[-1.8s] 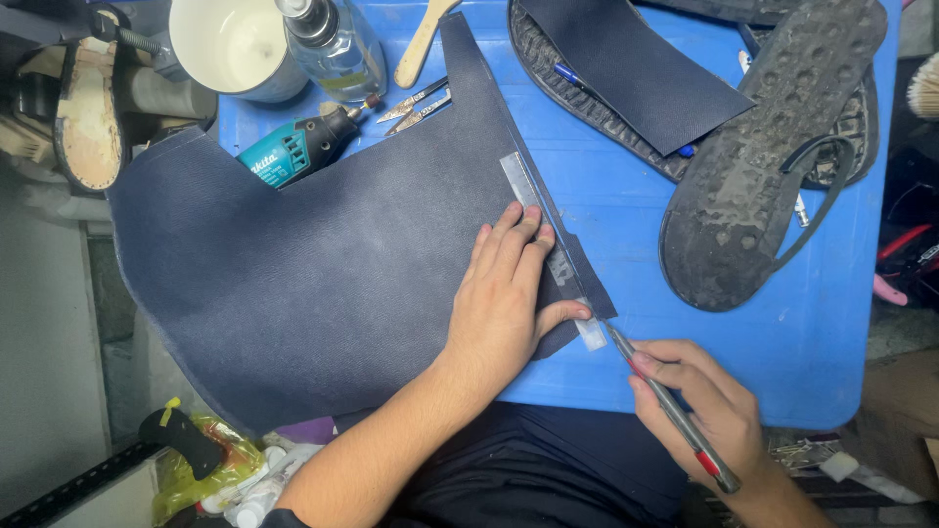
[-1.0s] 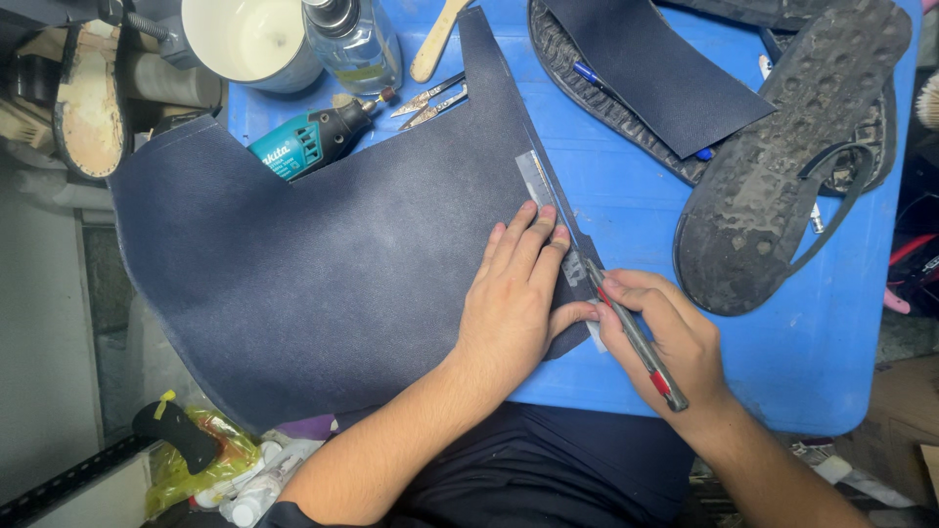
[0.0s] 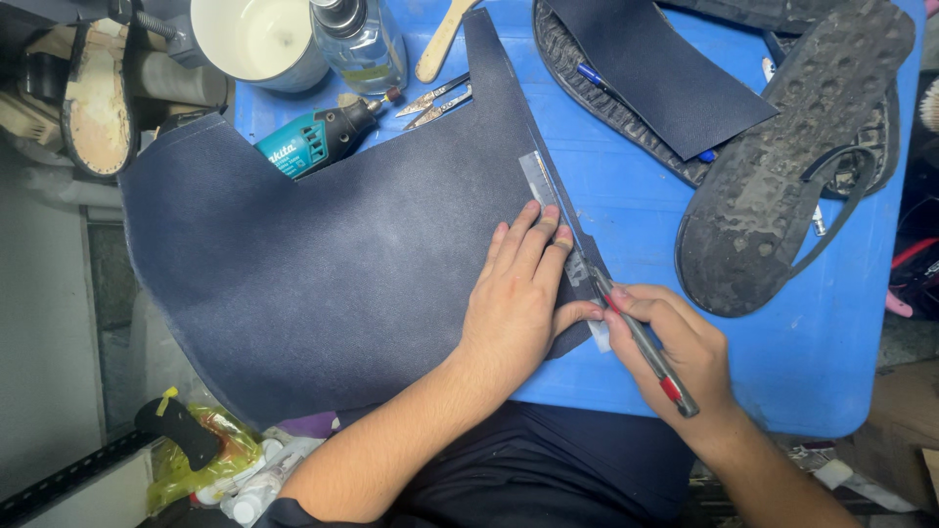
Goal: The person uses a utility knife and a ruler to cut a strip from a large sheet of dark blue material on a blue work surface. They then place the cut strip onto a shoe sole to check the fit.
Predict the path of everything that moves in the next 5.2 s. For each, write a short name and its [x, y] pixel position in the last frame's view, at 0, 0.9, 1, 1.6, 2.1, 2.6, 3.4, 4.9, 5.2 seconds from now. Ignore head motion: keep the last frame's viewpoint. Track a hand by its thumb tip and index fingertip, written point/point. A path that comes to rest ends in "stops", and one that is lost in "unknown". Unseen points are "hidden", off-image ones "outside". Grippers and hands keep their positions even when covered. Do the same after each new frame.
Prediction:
grey and red utility knife: [647, 346] [647, 343] [643, 344] [654, 368] [662, 352] [648, 334] [669, 370] [784, 198] [668, 299]
metal ruler: [566, 252] [566, 252] [566, 252] [566, 252] [566, 252] [566, 252] [566, 252] [551, 269] [534, 276]
thin dark blue leather strip: hidden hidden hidden hidden hidden hidden [567, 208] [629, 171] [631, 182]
left hand: [601, 317]/[562, 227] [602, 317]/[566, 229] [605, 317]/[566, 229] [603, 316]/[565, 229] [605, 318]/[566, 229] [604, 317]/[567, 229] [605, 320]/[566, 228] [580, 338]/[555, 249] [529, 308]/[511, 255]
right hand: [608, 316]/[619, 300] [607, 309]/[621, 292] [607, 312]/[617, 296] [614, 339]/[627, 328] [622, 321]/[637, 306] [612, 305]/[622, 291] [627, 338]/[637, 319] [758, 178]/[775, 171] [633, 274]/[632, 262]

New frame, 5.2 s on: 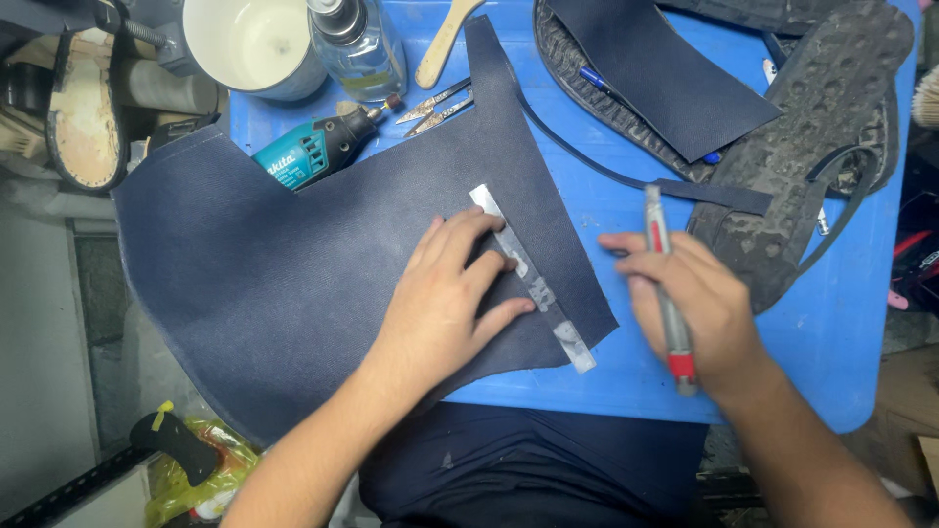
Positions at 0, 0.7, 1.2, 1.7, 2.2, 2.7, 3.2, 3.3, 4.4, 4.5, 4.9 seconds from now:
grey and red utility knife: [668, 293] [646, 326] [617, 278] [680, 291] [663, 366] [691, 342] [643, 316] [655, 350] [627, 388] [643, 390] [651, 358]
metal ruler: [531, 277] [535, 281] [535, 281] [535, 281] [540, 311] [555, 360] [502, 376] [524, 353] stops
large dark blue leather sheet: [371, 274] [385, 282] [389, 294] [404, 315] [430, 349] [421, 357] [410, 352] [419, 348] [471, 353] [470, 354] [483, 346]
thin dark blue leather strip: [631, 182] [631, 182] [631, 182] [631, 182] [631, 182] [631, 182] [631, 182] [631, 182] [449, 217] [450, 213] [515, 187]
left hand: [530, 310]/[509, 258] [487, 239]/[440, 159] [463, 235]/[426, 161] [422, 237]/[410, 191] [407, 282]/[392, 233] [454, 338]/[420, 267] [422, 339]/[364, 276] [425, 331]/[361, 280] [562, 244]/[580, 197] [569, 210]/[596, 160] [509, 128]/[519, 100]
right hand: [631, 271]/[630, 259] [601, 308]/[632, 314] [604, 271]/[607, 265] [629, 291]/[671, 273] [605, 362]/[648, 359] [655, 335]/[679, 343] [597, 316]/[627, 311] [590, 349]/[637, 337] [562, 369]/[617, 368] [572, 369]/[630, 369] [592, 356]/[641, 351]

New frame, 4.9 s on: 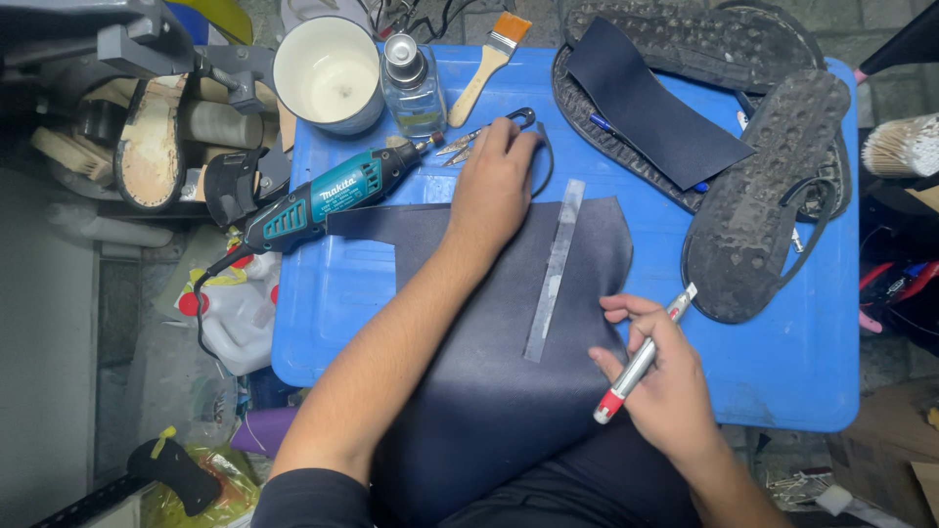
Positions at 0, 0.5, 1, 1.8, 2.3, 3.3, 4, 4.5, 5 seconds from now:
grey and red utility knife: [643, 356] [676, 315] [644, 250] [625, 297] stops
metal ruler: [553, 271] [564, 264] [570, 264] [564, 250] stops
large dark blue leather sheet: [493, 346] [508, 334] [504, 335] [514, 330] stops
thin dark blue leather strip: [537, 191] [451, 197] stops
left hand: [525, 161]/[535, 138] [567, 256]/[573, 197] [573, 255]/[581, 192] [565, 240]/[555, 177] stops
right hand: [591, 357]/[634, 349] [618, 306]/[662, 298] [607, 240]/[637, 236] [574, 295]/[615, 291] stops

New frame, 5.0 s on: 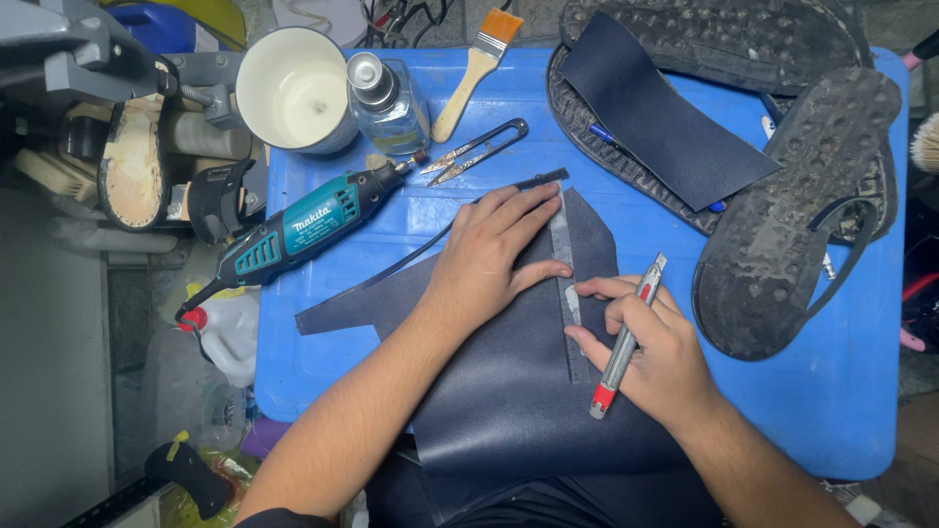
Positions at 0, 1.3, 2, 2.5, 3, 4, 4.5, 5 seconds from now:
grey and red utility knife: [627, 337] [656, 283] [600, 257] [589, 272] [599, 335] [608, 257] [605, 333] [616, 335]
left hand: [568, 278]/[553, 199] [558, 281]/[543, 233] [557, 286]/[548, 215] stops
right hand: [570, 338]/[617, 337] [614, 261]/[622, 230] [573, 238]/[582, 221] [567, 244]/[570, 234] [577, 305]/[580, 293] [578, 238]/[586, 218] [579, 307]/[582, 292] [588, 306]/[598, 290]

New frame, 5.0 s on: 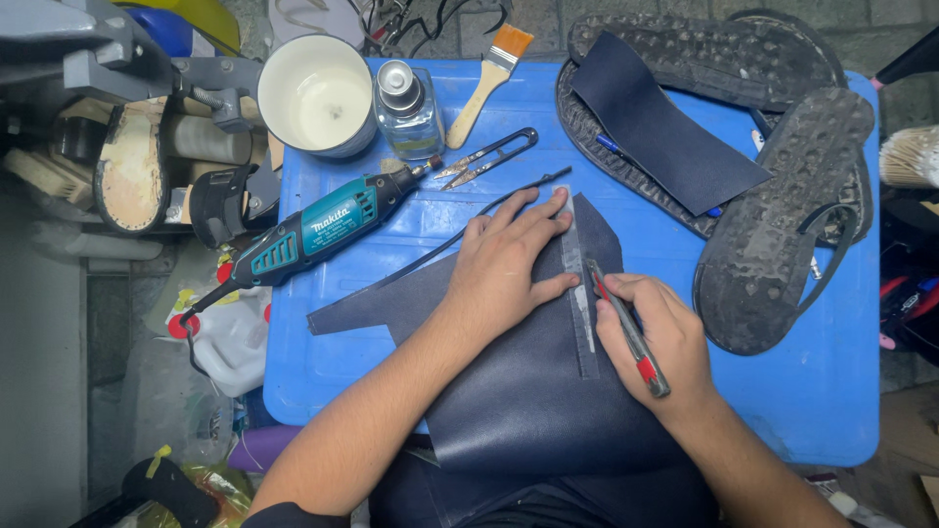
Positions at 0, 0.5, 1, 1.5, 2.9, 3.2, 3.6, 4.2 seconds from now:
grey and red utility knife: [629, 330] [618, 357] [627, 327] [625, 364] [631, 277] [520, 284] [517, 263] [515, 260]
metal ruler: [575, 282] [575, 282] [575, 282] [575, 282] [453, 327] [449, 315] [448, 316] [452, 309]
large dark blue leather sheet: [522, 359] [522, 359] [522, 359] [522, 359] [555, 330] [547, 344] stops
left hand: [573, 287]/[564, 220] [572, 287]/[563, 218] [574, 285]/[563, 218] [574, 285]/[563, 218] [448, 314]/[434, 279] [445, 309]/[423, 266] [449, 312]/[419, 244] [451, 311]/[424, 246]
right hand: [602, 303]/[611, 288] [595, 326]/[601, 317] [602, 300]/[610, 285] [601, 334]/[607, 323] [600, 264]/[617, 255] [491, 281]/[486, 265] [488, 257]/[489, 221] [485, 256]/[485, 221]

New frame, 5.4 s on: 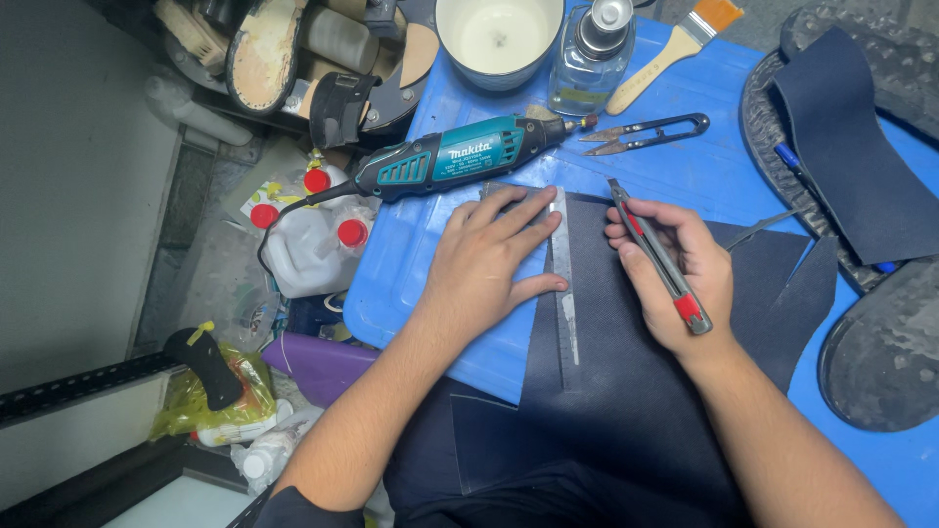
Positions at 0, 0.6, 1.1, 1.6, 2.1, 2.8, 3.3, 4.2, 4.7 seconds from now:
grey and red utility knife: [660, 258] [615, 276] [604, 269] [599, 324] [611, 360] [614, 262] [605, 290] [610, 264] [605, 298]
right hand: [627, 244]/[632, 206] [585, 250]/[593, 222] [576, 246]/[581, 226] [575, 296]/[580, 283] [586, 333]/[591, 323] [586, 237]/[593, 218] [577, 265]/[582, 249] [584, 240]/[594, 220] [577, 273]/[583, 251]

